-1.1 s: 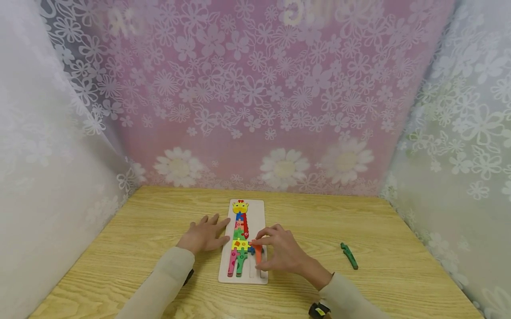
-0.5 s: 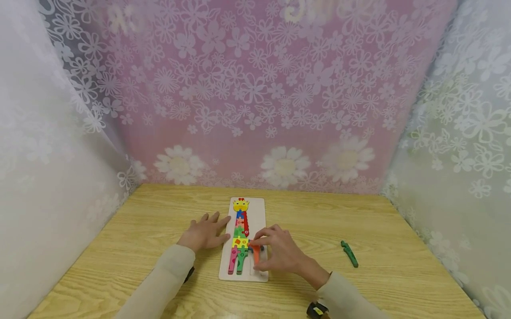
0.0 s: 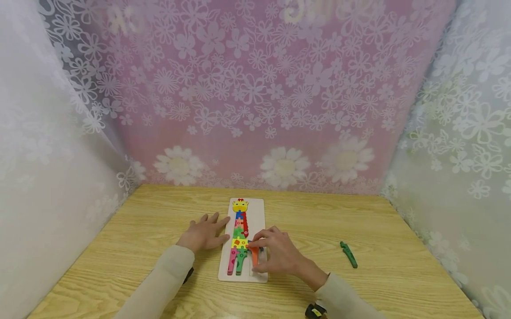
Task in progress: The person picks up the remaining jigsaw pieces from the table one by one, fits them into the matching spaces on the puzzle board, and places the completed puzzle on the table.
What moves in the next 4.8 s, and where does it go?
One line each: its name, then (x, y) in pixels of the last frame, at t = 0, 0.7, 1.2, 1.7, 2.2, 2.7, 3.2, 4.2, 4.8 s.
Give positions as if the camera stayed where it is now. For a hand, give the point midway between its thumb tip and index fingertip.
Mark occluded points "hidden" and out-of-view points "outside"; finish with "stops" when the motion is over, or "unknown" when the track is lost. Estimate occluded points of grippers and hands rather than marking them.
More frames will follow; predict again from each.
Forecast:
right hand: (254, 257) (254, 259) (253, 261) (252, 263) (251, 263) (251, 264) (252, 264) (299, 246) (337, 250)

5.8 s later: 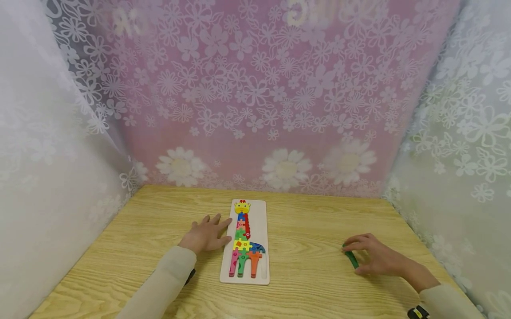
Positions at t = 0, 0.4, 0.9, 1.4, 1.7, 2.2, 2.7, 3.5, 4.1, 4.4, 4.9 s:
dark green giraffe leg puzzle piece: (351, 257) (350, 256) (337, 252) (318, 247) (305, 246) (289, 246) (279, 251) (269, 259) (265, 262) stops
right hand: (351, 260) (349, 259) (338, 255) (319, 250) (306, 249) (291, 250) (280, 254) (270, 263) (266, 267) stops

